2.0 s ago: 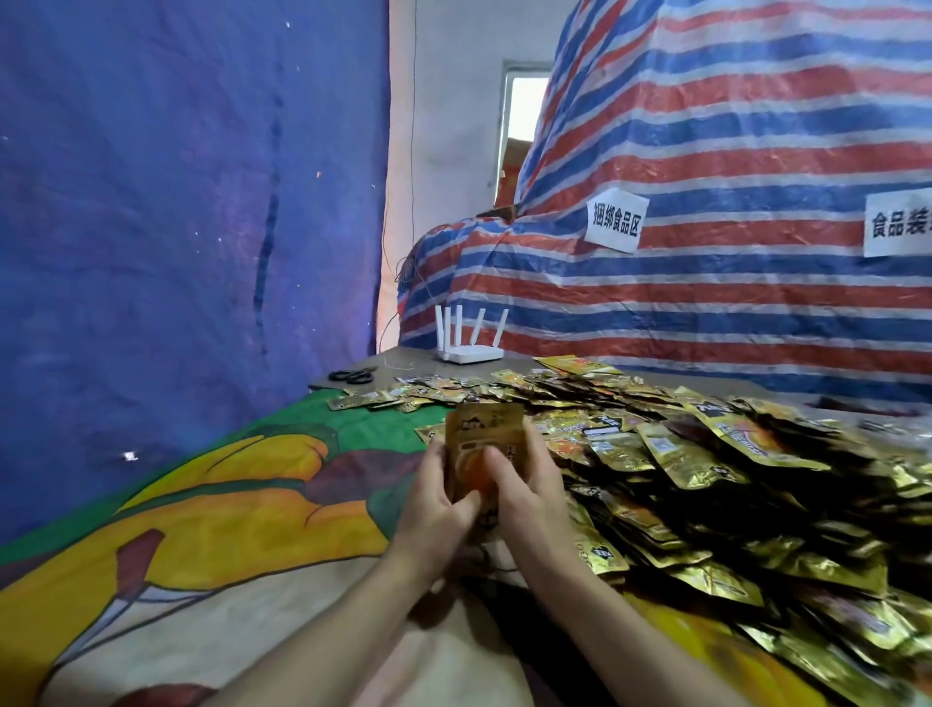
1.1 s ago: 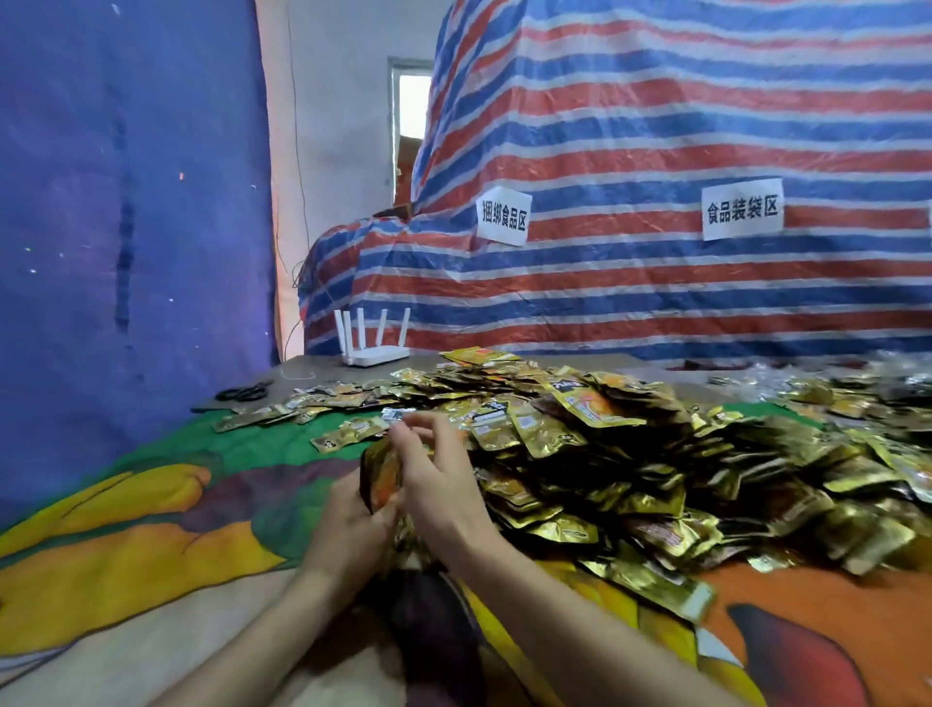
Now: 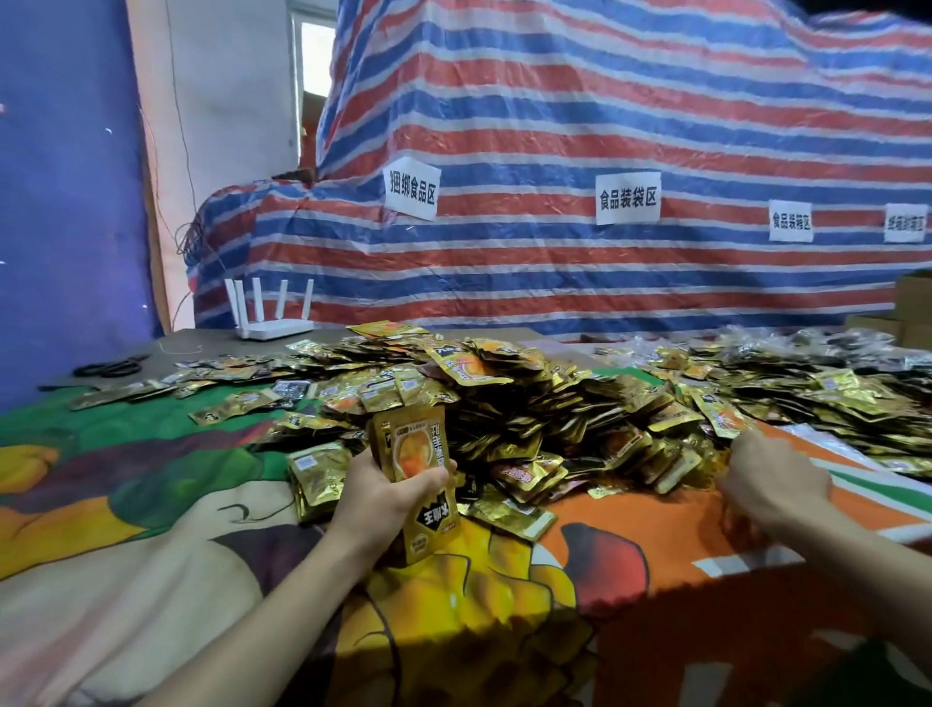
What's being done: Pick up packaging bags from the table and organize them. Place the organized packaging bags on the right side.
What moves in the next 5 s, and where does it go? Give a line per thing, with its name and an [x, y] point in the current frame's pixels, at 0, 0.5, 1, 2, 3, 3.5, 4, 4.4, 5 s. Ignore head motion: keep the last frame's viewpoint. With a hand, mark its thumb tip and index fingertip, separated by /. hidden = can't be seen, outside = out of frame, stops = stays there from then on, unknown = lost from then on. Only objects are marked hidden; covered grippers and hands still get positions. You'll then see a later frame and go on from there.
stack of gold snack packets: [417, 481] [421, 479] [422, 480] [354, 473] [344, 477] [327, 453] [336, 430] [362, 441] [369, 475]
left hand: [445, 472]/[441, 457] [445, 473]/[436, 455] [449, 471]/[438, 454] [368, 466]/[380, 445] [359, 462]/[383, 439] [332, 431]/[361, 420] [327, 410]/[348, 408] [362, 439]/[375, 441] [380, 462]/[393, 463]
right hand: [743, 467]/[742, 467] [726, 457]/[720, 462] [724, 468]/[728, 473] [383, 427]/[374, 439] [426, 424]/[402, 390] [380, 445]/[396, 394] [318, 485]/[348, 406] [335, 476]/[371, 431] [367, 451]/[374, 473]

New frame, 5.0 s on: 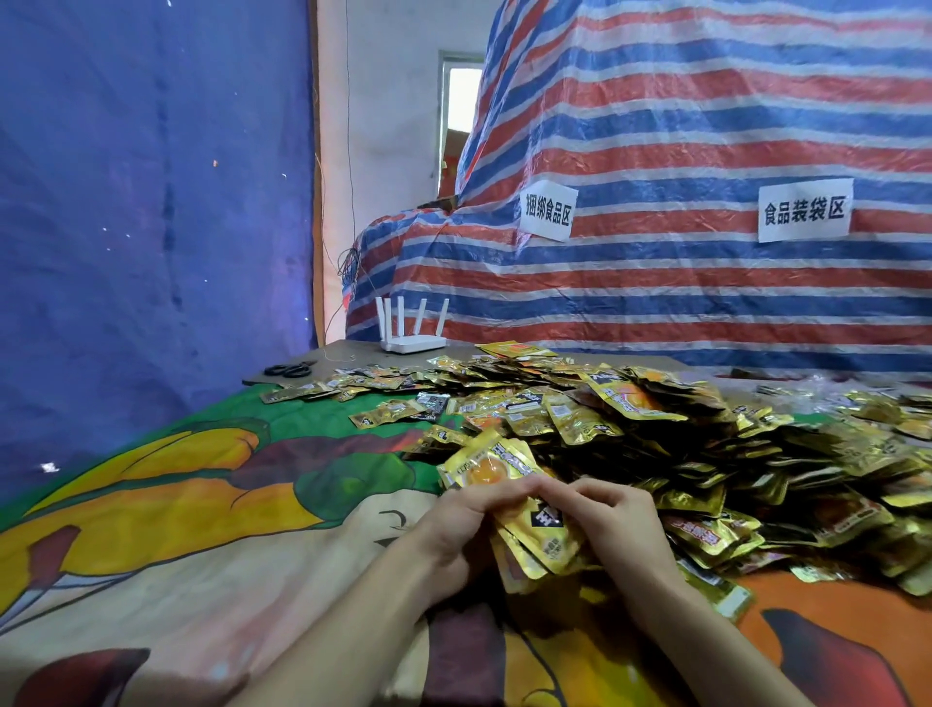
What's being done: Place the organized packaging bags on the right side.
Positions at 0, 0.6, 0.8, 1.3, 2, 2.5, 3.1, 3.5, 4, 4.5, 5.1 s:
stack of gold snack packets: [517, 503] [600, 540] [602, 548] [627, 557] stops
stack of gold snack packets with one black packet: [399, 411] [399, 411] [399, 411] [399, 411] [434, 402] [382, 359] [404, 383] [393, 436] [369, 452] [391, 440] [394, 446]
left hand: [544, 495]/[554, 497] [576, 530]/[553, 562] [498, 507]/[490, 532] [427, 418]/[412, 406] [426, 406]/[425, 403] [379, 378]/[367, 351] [376, 378]/[377, 428] [379, 415]/[371, 457] [346, 410]/[358, 435] [360, 451]/[320, 385] [409, 460]/[392, 426]
right hand: [536, 481]/[538, 506] [592, 583]/[583, 516] [576, 579]/[583, 515] [479, 378]/[482, 374] [473, 412]/[482, 409] [490, 354]/[482, 359] [446, 381]/[443, 378] [439, 427]/[431, 441] [372, 462]/[386, 427] [396, 446]/[406, 425] [414, 439]/[392, 414]

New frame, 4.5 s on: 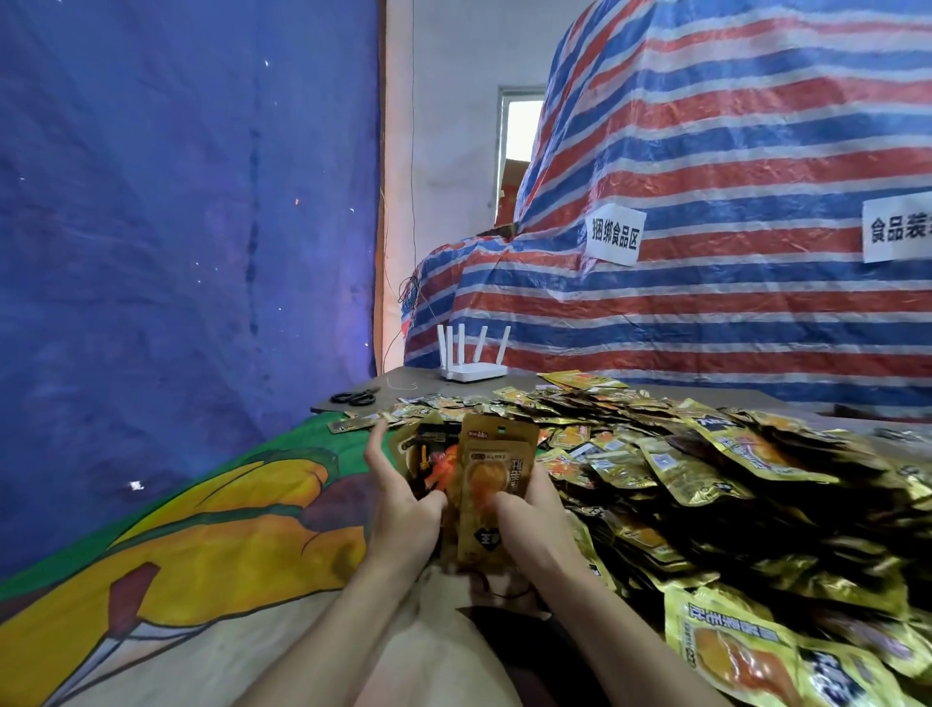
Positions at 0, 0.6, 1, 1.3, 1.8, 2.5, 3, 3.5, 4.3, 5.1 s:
stack of gold snack packets with one black packet: [473, 488] [479, 496] [475, 476] [609, 491] [915, 580] [670, 513] [496, 514] [519, 520] [520, 524] [484, 487]
left hand: [437, 497]/[397, 422] [492, 512]/[473, 471] [487, 508]/[480, 481] [601, 517]/[601, 494] [850, 586]/[817, 540] [655, 519]/[674, 505] [521, 524]/[547, 494] [536, 547]/[562, 538] [538, 537]/[564, 503] [500, 484]/[526, 477]
right hand: [478, 495]/[487, 470] [497, 487]/[473, 458] [501, 483]/[505, 430] [717, 452]/[718, 427] outside outside [588, 486]/[610, 461] [572, 499]/[577, 480] [628, 485]/[594, 470] [505, 543]/[522, 478]

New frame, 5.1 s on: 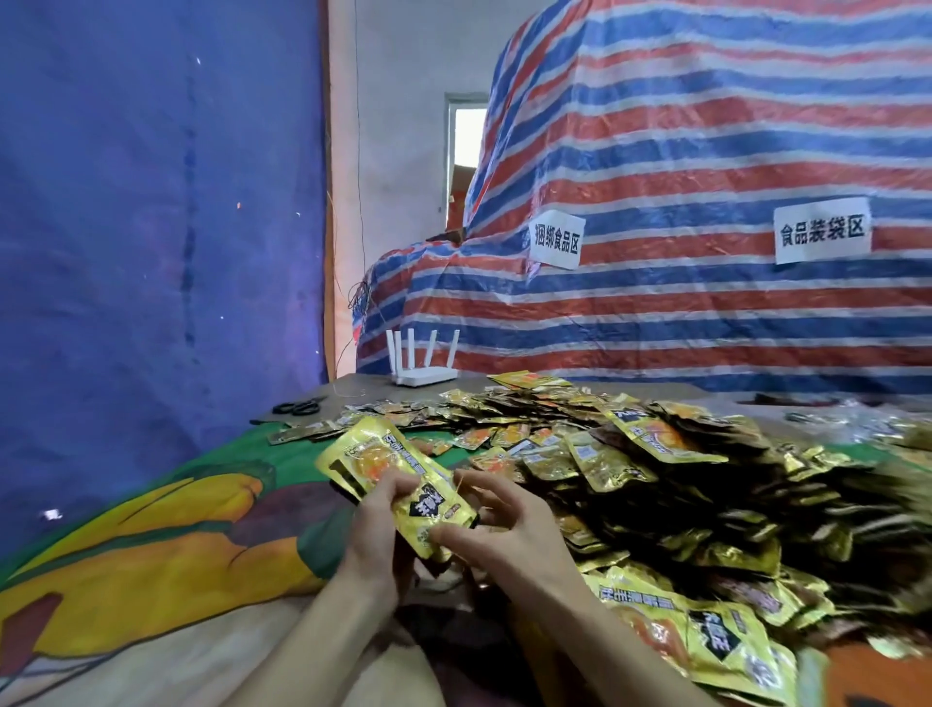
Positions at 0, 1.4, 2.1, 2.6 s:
stack of gold snack packets with one black packet: [396, 485] [431, 496] [456, 515] [464, 611]
left hand: [426, 483]/[451, 475] [455, 487]/[482, 495] [403, 451]/[427, 483] [410, 498]/[406, 544]
right hand: [428, 540]/[446, 476] [451, 518]/[464, 466] [440, 554]/[458, 465] [456, 656]/[463, 553]

